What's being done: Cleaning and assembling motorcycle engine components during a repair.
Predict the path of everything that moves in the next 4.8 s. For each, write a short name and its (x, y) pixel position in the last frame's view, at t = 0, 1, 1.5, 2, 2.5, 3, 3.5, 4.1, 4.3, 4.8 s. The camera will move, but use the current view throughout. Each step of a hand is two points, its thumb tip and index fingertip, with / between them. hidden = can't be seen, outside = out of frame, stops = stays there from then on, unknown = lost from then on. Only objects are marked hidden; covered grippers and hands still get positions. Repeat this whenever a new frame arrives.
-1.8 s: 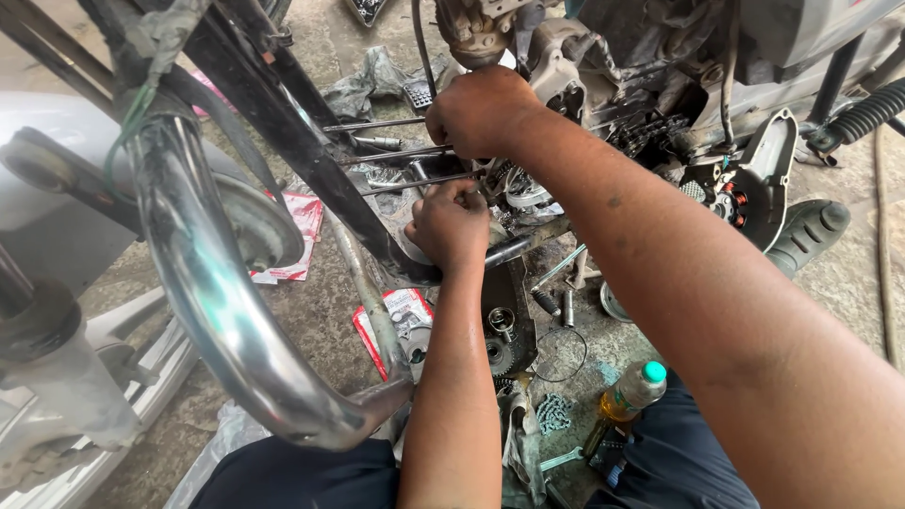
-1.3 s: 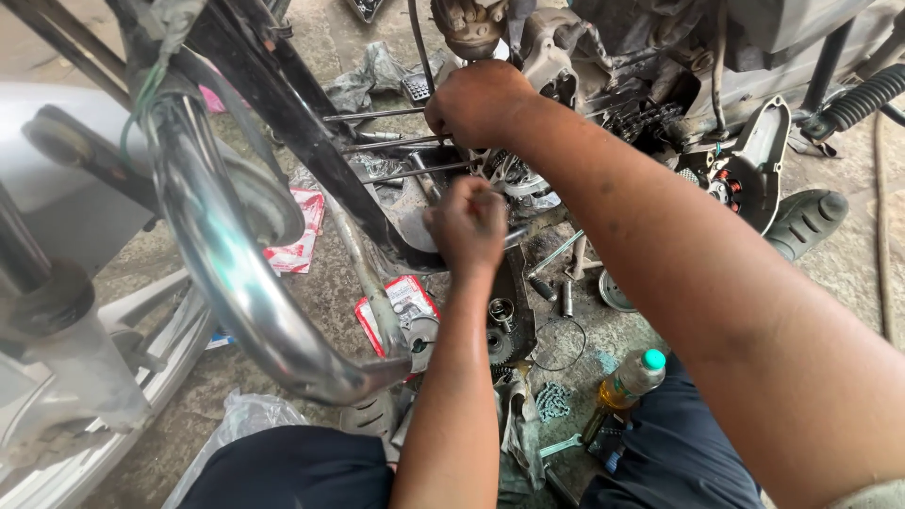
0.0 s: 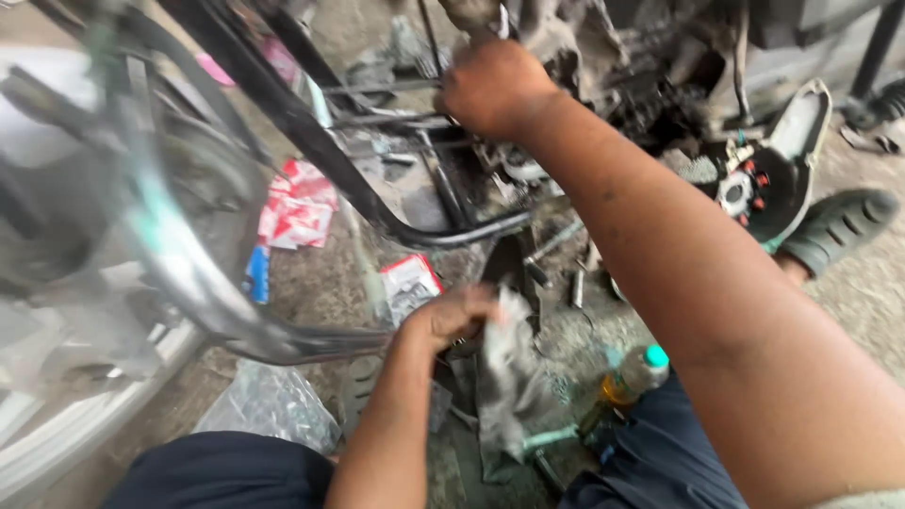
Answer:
grey-green cloth rag: (509, 375) (520, 146) (795, 147) (484, 164) (485, 159) (485, 161) (484, 154) (535, 195) (696, 246) (800, 240)
left hand: (493, 317)/(503, 307) (567, 124)/(544, 92) (762, 239)/(660, 158) (471, 162)/(473, 166) (474, 143)/(470, 134) (477, 146)/(468, 134) (482, 146)/(463, 133) (515, 182)/(528, 174) (705, 284)/(683, 237) (755, 258)/(722, 215)
right hand: (459, 107)/(463, 109) (561, 319)/(550, 285) (884, 138)/(800, 83) (529, 264)/(535, 223) (515, 288)/(520, 249) (514, 293)/(519, 257) (514, 291)/(518, 257) (574, 267)/(584, 235) (705, 263)/(687, 222) (779, 279)/(821, 235)

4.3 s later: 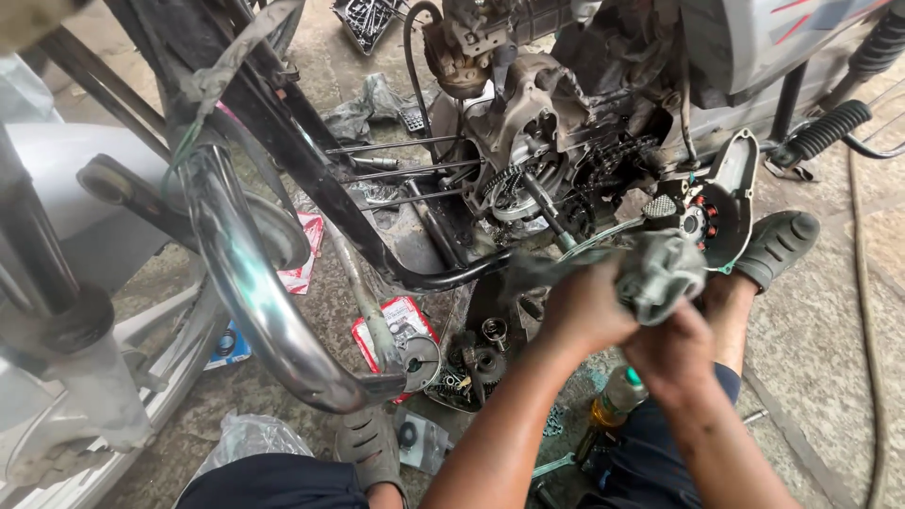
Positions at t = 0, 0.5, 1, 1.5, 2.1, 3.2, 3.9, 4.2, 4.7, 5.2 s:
grey-green cloth rag: (653, 274) (734, 264) (450, 199) (403, 192) (597, 232) (515, 504) stops
left hand: (666, 306)/(643, 267) (701, 280)/(670, 247) (431, 195)/(430, 192) (405, 176)/(408, 178) (652, 338)/(602, 291) (609, 439)/(587, 387) (487, 469)/(461, 450) (445, 398)/(427, 379) (429, 388)/(431, 359) (430, 348)/(418, 354)
right hand: (663, 288)/(644, 255) (723, 296)/(748, 258) (595, 310)/(619, 261) (604, 301)/(626, 259) (583, 311)/(610, 270) (550, 444)/(546, 438) (526, 469)/(536, 463) (514, 454)/(519, 448) (515, 463)/(519, 457) (517, 463)/(526, 457)

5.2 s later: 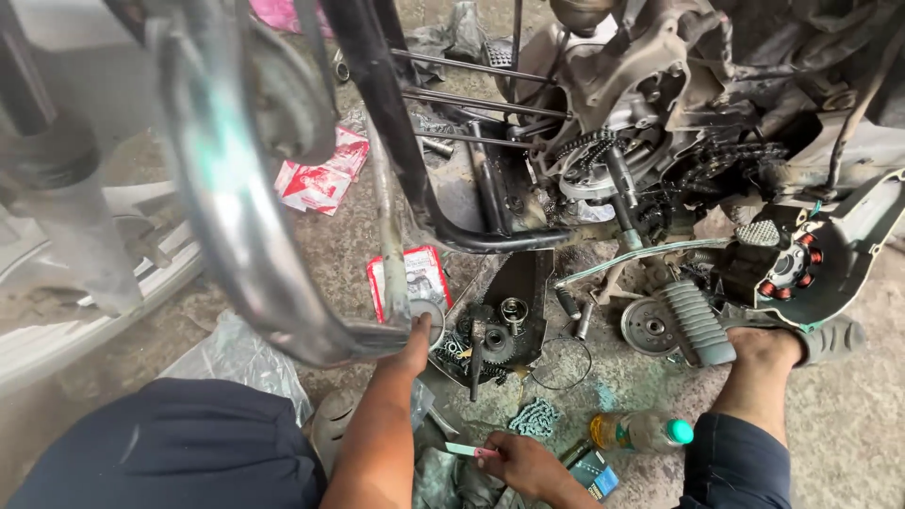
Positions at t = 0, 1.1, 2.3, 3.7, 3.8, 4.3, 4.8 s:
red-handled scraper blade: (472, 451) (532, 364) (681, 269) (555, 216) (554, 216) (548, 227) (550, 228)
round grey metal disc: (423, 322) (407, 428) stops
left hand: (425, 314)/(411, 315) (514, 360)/(504, 382) (636, 389)/(603, 366) outside/(516, 496) outside/(520, 496) outside/(511, 501) outside/(507, 502)
right hand: (480, 464)/(492, 460) (547, 396)/(543, 386) (644, 266)/(632, 237) (548, 199)/(546, 187) (548, 200)/(546, 185) (543, 209)/(538, 197) (545, 209)/(539, 192)

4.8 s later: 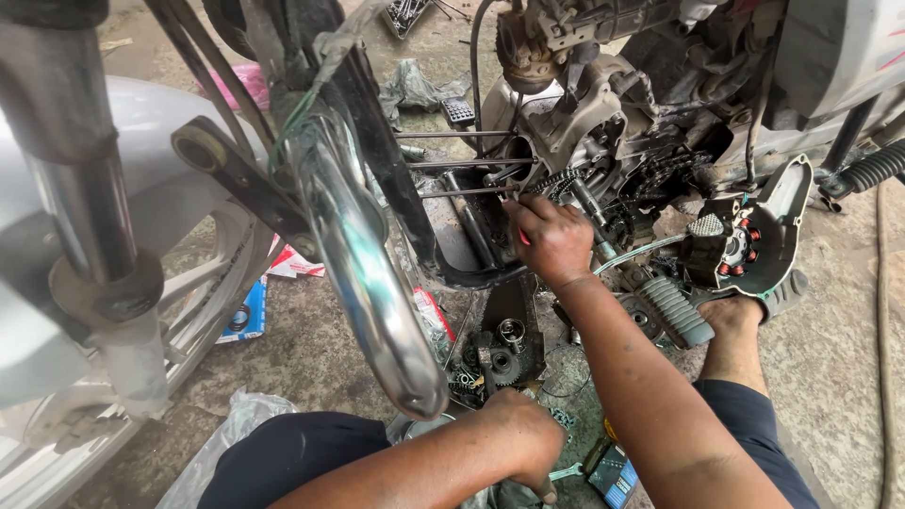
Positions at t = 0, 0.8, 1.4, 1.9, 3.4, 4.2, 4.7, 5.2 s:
grey-green cloth rag: (509, 496) (509, 496) (509, 496) (528, 499) (573, 481) outside stops
plastic bottle with green cap: (633, 408) (633, 408) (633, 408) (633, 408) (633, 408) (633, 401) (635, 423) (719, 251)
red-handled scraper blade: (522, 233) (487, 508) (495, 439) (496, 418) (518, 467) (533, 480) stops
left hand: outside/(527, 464) (487, 472)/(490, 458) (437, 465)/(427, 440) (494, 445)/(480, 443) (516, 389)/(502, 387) outside/(528, 474) (544, 492)/(531, 453) (545, 486)/(541, 448)
right hand: (515, 219)/(508, 206) outside (497, 461)/(499, 463) (495, 429)/(497, 428) (518, 482)/(530, 493) (605, 399)/(607, 386) (668, 422)/(646, 393) (633, 261)/(672, 211)

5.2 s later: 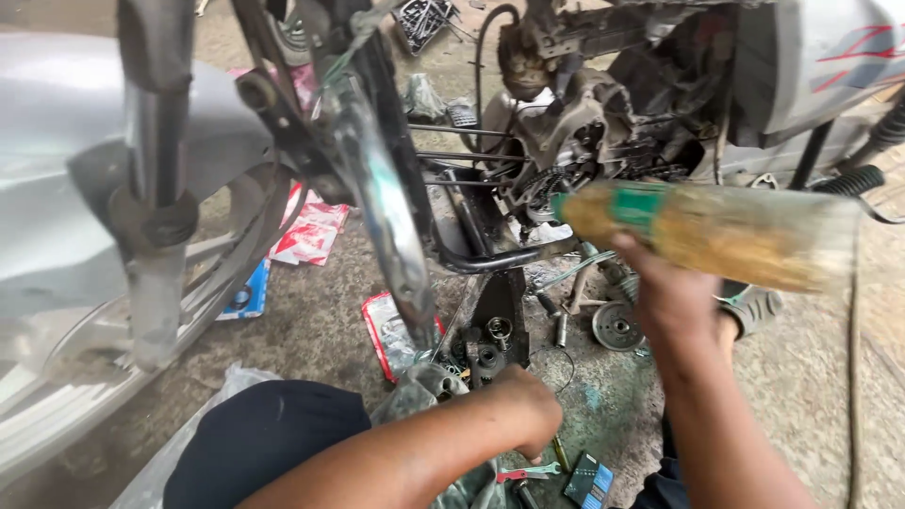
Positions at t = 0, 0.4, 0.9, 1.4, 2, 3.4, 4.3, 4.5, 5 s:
plastic bottle with green cap: (707, 233) (649, 240) (658, 242) (650, 230) (656, 235) (654, 199) (662, 199) (659, 195) (666, 204)
left hand: (533, 468)/(530, 433) (519, 458)/(515, 425) (519, 461)/(518, 425) (519, 461)/(515, 426) (520, 458)/(517, 425) (516, 455)/(511, 420) stops
right hand: (628, 242)/(665, 199) (587, 238)/(629, 212) (592, 235)/(627, 211) (589, 229)/(624, 204) (604, 236)/(634, 204) (596, 209)/(628, 177) (595, 207)/(639, 174) (597, 206)/(632, 174) (594, 207)/(623, 178)

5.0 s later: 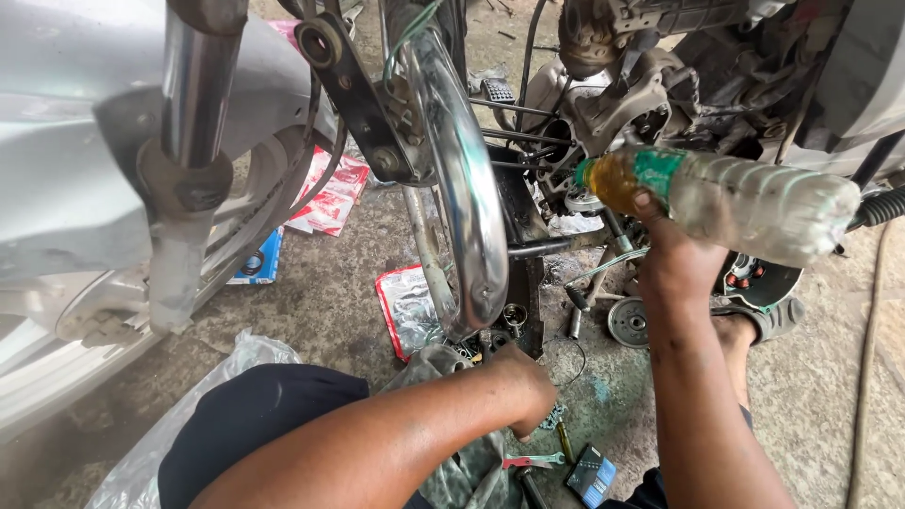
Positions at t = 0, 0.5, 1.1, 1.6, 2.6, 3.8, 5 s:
grey-green cloth rag: (460, 452) (460, 452) (460, 452) (460, 452) (454, 437) (619, 330) (558, 298)
plastic bottle with green cap: (718, 201) (749, 168) (749, 169) (738, 166) (592, 404) (642, 413) (642, 413)
left hand: (518, 443)/(518, 411) (519, 441)/(516, 410) (519, 442)/(519, 411) (517, 443)/(514, 412) (421, 401)/(412, 374) (585, 257)/(589, 248) (498, 151)/(494, 166)
right hand: (635, 197)/(670, 169) (672, 165)/(746, 135) (672, 163)/(731, 135) (660, 168)/(714, 129) (592, 409)/(610, 396) (594, 381)/(553, 360) (542, 395)/(533, 380)

